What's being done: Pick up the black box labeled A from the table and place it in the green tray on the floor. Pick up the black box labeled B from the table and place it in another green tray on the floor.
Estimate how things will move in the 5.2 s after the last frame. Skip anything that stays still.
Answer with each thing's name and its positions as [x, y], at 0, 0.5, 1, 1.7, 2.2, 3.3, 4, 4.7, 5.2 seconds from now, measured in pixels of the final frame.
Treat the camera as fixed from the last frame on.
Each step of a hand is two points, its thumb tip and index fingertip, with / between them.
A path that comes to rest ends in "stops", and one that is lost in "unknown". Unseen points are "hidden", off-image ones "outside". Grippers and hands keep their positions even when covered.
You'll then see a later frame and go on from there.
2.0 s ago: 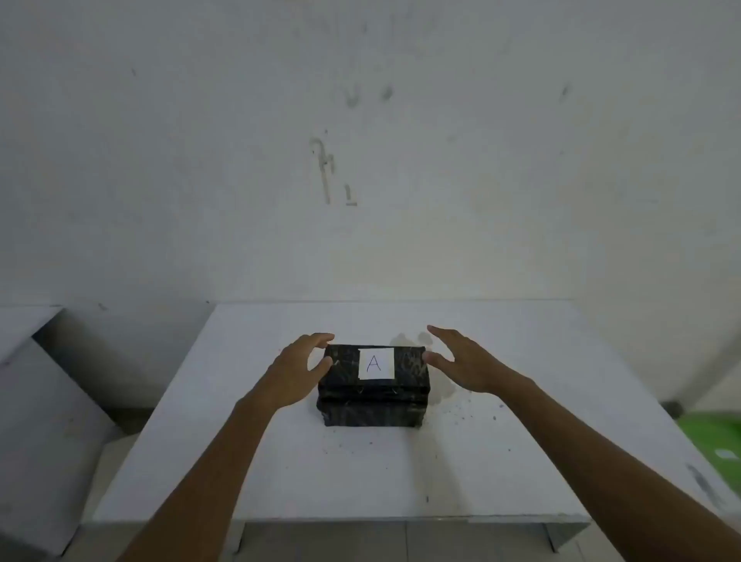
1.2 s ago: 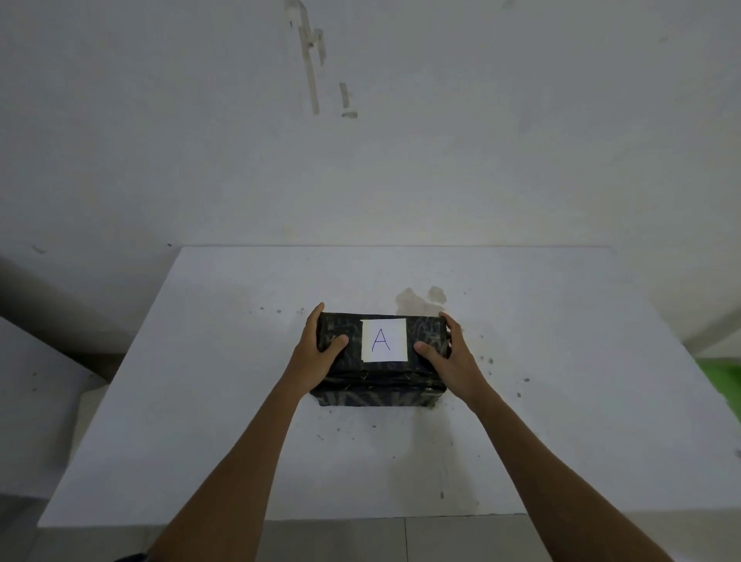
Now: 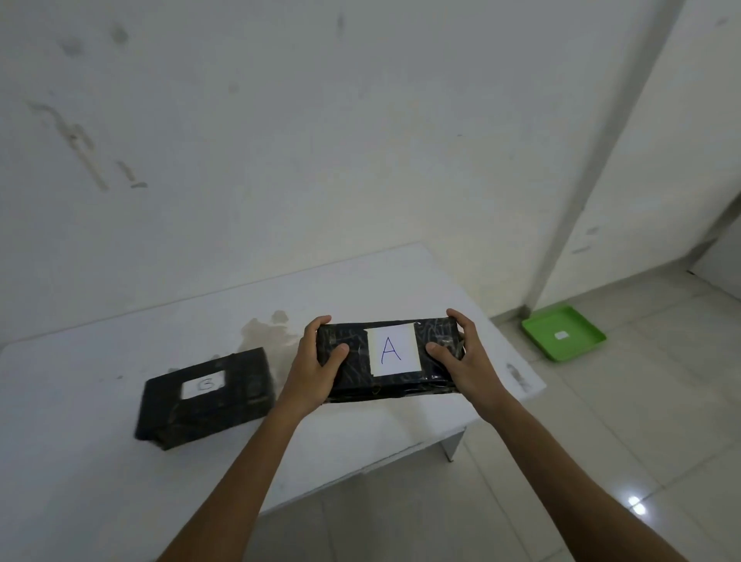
black box labeled A: [390, 357] [531, 291] [543, 239] [507, 271] [470, 344] [464, 358] stops
left hand: [344, 341]/[332, 318] [490, 281]/[474, 263] [512, 235]/[495, 225] [490, 274]/[469, 269] [457, 349]/[440, 344] [486, 277]/[477, 272] [438, 303]/[413, 293] [247, 425]/[220, 416] [158, 406]/[141, 386]
right hand: [428, 344]/[447, 310] [558, 284]/[566, 259] [562, 232]/[566, 217] [519, 267]/[520, 259] [481, 340]/[483, 330] [511, 273]/[503, 265] [475, 270]/[454, 255] [320, 364]/[311, 340] [240, 366]/[254, 337]

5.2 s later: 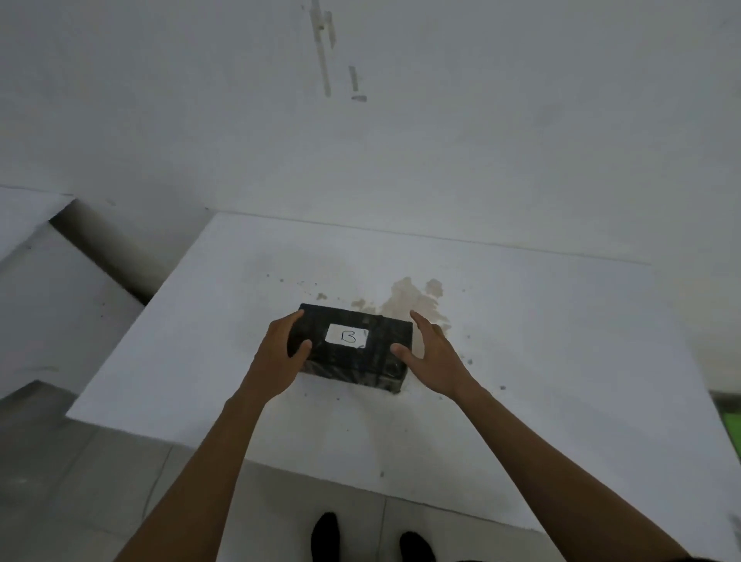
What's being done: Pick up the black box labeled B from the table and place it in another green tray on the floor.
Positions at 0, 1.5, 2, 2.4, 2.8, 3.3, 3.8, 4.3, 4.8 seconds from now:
black box labeled B: [351, 346] [427, 382] [707, 519] outside outside outside outside outside outside
left hand: [308, 343]/[300, 315] [385, 354]/[382, 314] [667, 476]/[659, 420] outside outside outside outside outside outside
right hand: [392, 343]/[412, 312] [470, 388]/[507, 362] outside outside outside outside outside outside outside

